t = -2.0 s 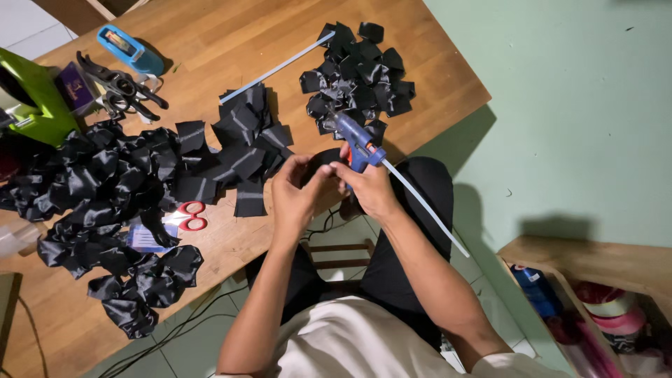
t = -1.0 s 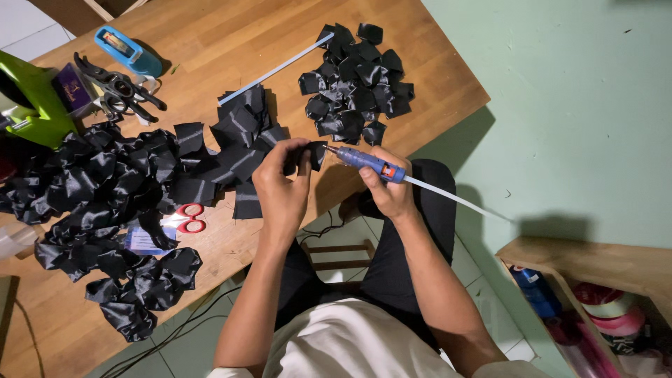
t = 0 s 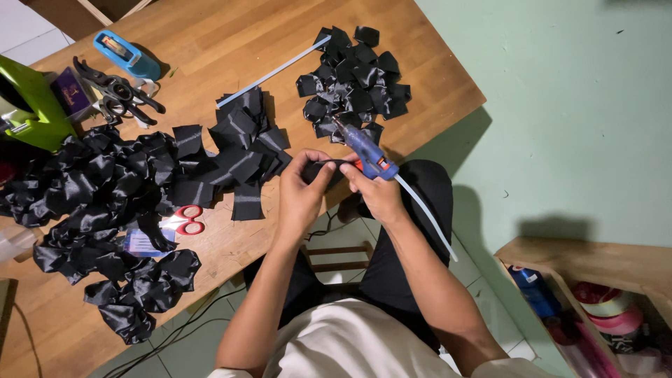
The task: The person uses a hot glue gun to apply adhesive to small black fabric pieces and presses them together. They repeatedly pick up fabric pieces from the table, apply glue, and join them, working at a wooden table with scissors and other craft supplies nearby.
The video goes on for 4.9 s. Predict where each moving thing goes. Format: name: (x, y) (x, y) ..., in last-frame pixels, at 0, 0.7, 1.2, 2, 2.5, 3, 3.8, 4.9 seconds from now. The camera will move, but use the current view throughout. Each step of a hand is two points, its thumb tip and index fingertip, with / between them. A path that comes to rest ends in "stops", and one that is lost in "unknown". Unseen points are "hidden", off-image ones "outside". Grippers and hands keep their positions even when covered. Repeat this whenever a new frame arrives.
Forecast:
blue hot glue gun: (366, 150) (367, 160) (367, 163) (365, 152) (363, 156) (362, 169) (359, 167) (364, 161)
small black fabric piece: (324, 171) (329, 180) (326, 181) (329, 179) (333, 191) (311, 169) (310, 171) (336, 197)
left hand: (331, 165)/(329, 158) (321, 164)/(330, 174) (326, 163)/(332, 174) (334, 172)/(334, 171) (335, 174)/(337, 171) (300, 153)/(307, 149) (299, 155)/(306, 150) (332, 177)/(339, 184)
right hand: (342, 168)/(344, 159) (343, 170)/(338, 160) (343, 173)/(337, 166) (342, 166)/(344, 164) (343, 169)/(344, 167) (353, 174)/(360, 180) (350, 172)/(362, 181) (340, 172)/(340, 164)

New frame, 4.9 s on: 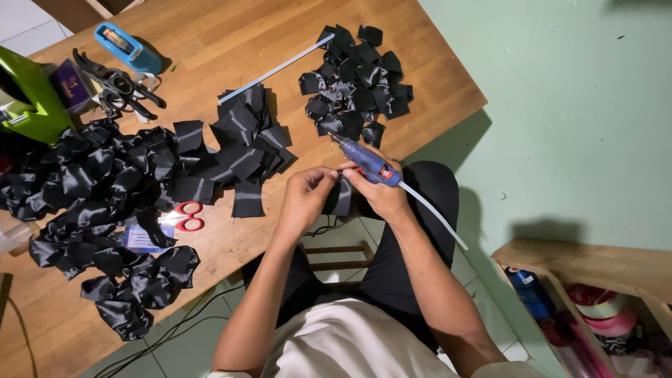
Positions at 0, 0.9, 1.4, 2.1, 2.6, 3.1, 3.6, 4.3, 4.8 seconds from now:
blue hot glue gun: (368, 160) (372, 159) (362, 157) (365, 156) (375, 151) (378, 151) (389, 161) (382, 199) (383, 193)
small black fabric piece: (338, 195) (339, 190) (339, 188) (342, 189) (351, 185) (342, 171) (331, 165) (329, 166) (323, 163)
left hand: (335, 175)/(341, 183) (335, 171)/(340, 175) (336, 171)/(338, 168) (335, 170)/(339, 171) (339, 170)/(338, 170) (325, 162)/(325, 162) (329, 170)/(326, 174) stops
right hand: (343, 170)/(343, 162) (348, 167)/(344, 159) (342, 170)/(342, 163) (344, 170)/(344, 165) (353, 163)/(352, 160) (353, 165)/(356, 159) (372, 167)/(365, 168) (373, 202)/(370, 209) (374, 197)/(364, 197)

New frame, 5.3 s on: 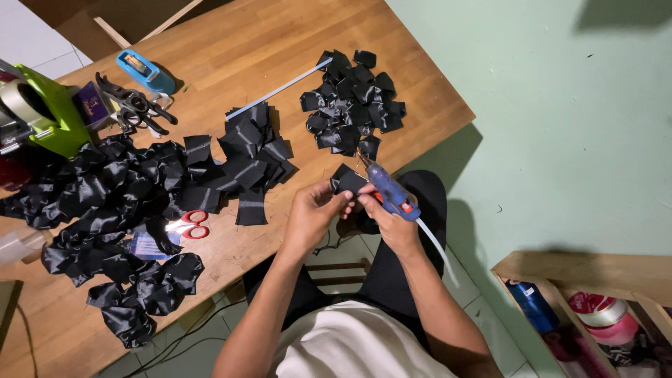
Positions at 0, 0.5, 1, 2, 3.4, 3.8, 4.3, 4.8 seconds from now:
small black fabric piece: (348, 182) (345, 182) (350, 190) (355, 188) (336, 183) (352, 181) (355, 186) (355, 196)
left hand: (350, 195)/(350, 193) (348, 191)/(349, 190) (353, 196)/(354, 192) (352, 199)/(348, 198) (324, 184)/(330, 178) (343, 191)/(342, 186) (355, 199)/(358, 190) (356, 204)/(352, 196)
right hand: (356, 196)/(359, 190) (360, 200)/(361, 191) (363, 192)/(365, 189) (369, 185)/(370, 183) (379, 200)/(377, 207) (362, 206)/(365, 196) (364, 193)/(371, 192) (360, 195)/(365, 197)

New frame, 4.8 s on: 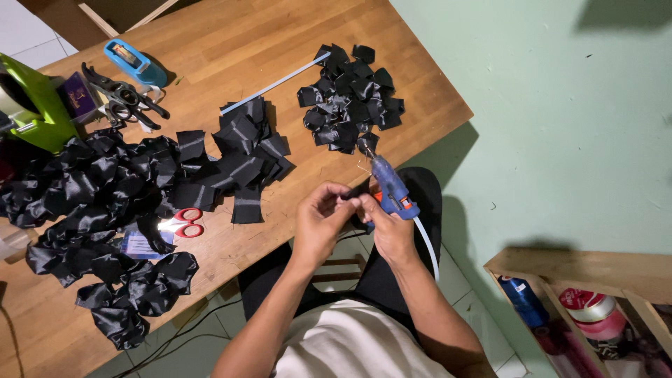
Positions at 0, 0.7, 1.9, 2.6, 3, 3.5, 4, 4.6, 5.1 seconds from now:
blue hot glue gun: (391, 186) (390, 126) (376, 156) (388, 181) (383, 208) (382, 208) (384, 196) (392, 203) (391, 211)
small black fabric piece: (355, 195) (366, 133) hidden hidden hidden hidden hidden hidden hidden
small black fabric piece: hidden hidden (289, 168) (340, 203) (322, 192) (324, 195) (339, 205) (352, 219) (347, 225)
left hand: (356, 203)/(352, 195) (326, 186)/(328, 184) (275, 185)/(285, 182) (347, 202)/(341, 192) (318, 193)/(319, 182) (317, 195)/(321, 185) (348, 202)/(345, 195) (345, 205)/(353, 218) (343, 205)/(348, 218)
right hand: (360, 194)/(365, 196) (365, 131)/(370, 133) (355, 164)/(355, 166) (360, 191)/(366, 187) (379, 213)/(369, 218) (375, 212)/(370, 222) (357, 215)/(359, 199) (367, 211)/(364, 201) (364, 216)/(362, 212)

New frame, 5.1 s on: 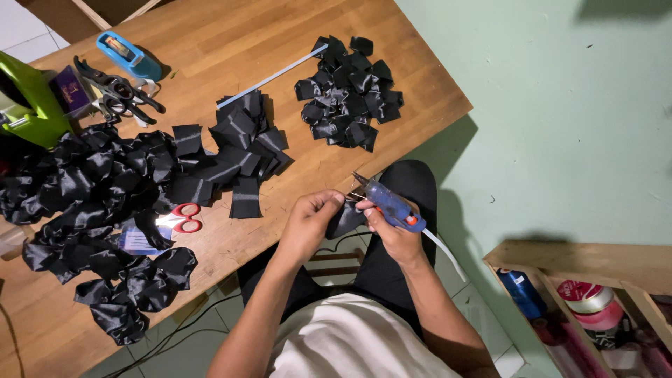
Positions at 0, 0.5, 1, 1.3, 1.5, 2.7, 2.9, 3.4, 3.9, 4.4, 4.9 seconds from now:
blue hot glue gun: (391, 204) (389, 196) (382, 193) (388, 195) (396, 206) (386, 201) (392, 195) (388, 206) (385, 216) (388, 194) (379, 195)
small black fabric piece: (346, 218) (348, 214) (349, 226) (343, 219) (335, 211) (339, 216) (348, 225) (349, 230) (348, 232) (354, 224) (348, 224)
left hand: (342, 198)/(348, 212) (354, 205)/(348, 210) (353, 207)/(359, 200) (339, 201)/(342, 199) (326, 192)/(333, 186) (331, 197)/(340, 191) (346, 205)/(352, 200) (347, 209)/(356, 213) (349, 204)/(358, 215) (349, 204)/(358, 204) (351, 205)/(349, 205)
right hand: (364, 210)/(361, 206) (367, 208)/(365, 199) (362, 204)/(364, 202) (376, 202)/(365, 201) (394, 211)/(378, 211) (377, 206)/(368, 212) (367, 205)/(371, 204) (360, 205)/(359, 201) (361, 211)/(358, 215) (361, 204)/(359, 193) (353, 210)/(354, 200)

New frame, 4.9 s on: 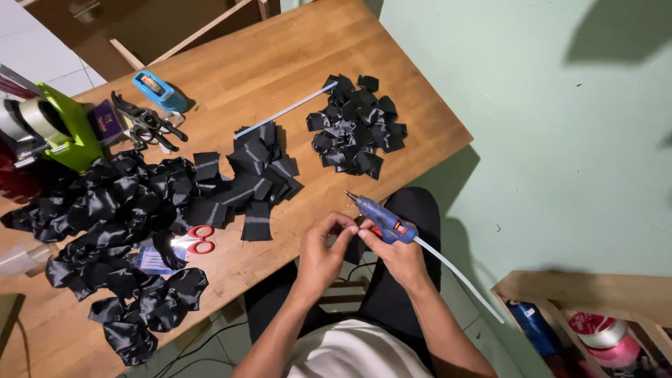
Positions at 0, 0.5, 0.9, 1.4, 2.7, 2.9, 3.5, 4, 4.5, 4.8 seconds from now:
blue hot glue gun: (384, 219) (375, 218) (395, 216) (390, 216) (381, 239) (376, 238) (395, 231) (397, 225) (399, 222) (400, 215)
small black fabric piece: (355, 246) (347, 248) (343, 237) (353, 225) (329, 209) (329, 209) (351, 219) (355, 223) (359, 223) (361, 220)
left hand: (358, 228)/(356, 227) (346, 231)/(346, 232) (336, 218)/(333, 220) (342, 221)/(337, 218) (325, 215)/(322, 220) (324, 216)/(321, 221) (351, 230)/(354, 229) (359, 232)/(361, 230) (366, 234)/(364, 233) (376, 233)/(373, 229)
right hand: (360, 233)/(361, 224) (358, 236)/(359, 230) (371, 220)/(372, 223) (363, 230)/(367, 216) (373, 241)/(379, 253) (365, 243)/(376, 253) (368, 231)/(370, 227) (367, 229)/(373, 226) (375, 229)/(378, 226) (376, 223)/(380, 219)

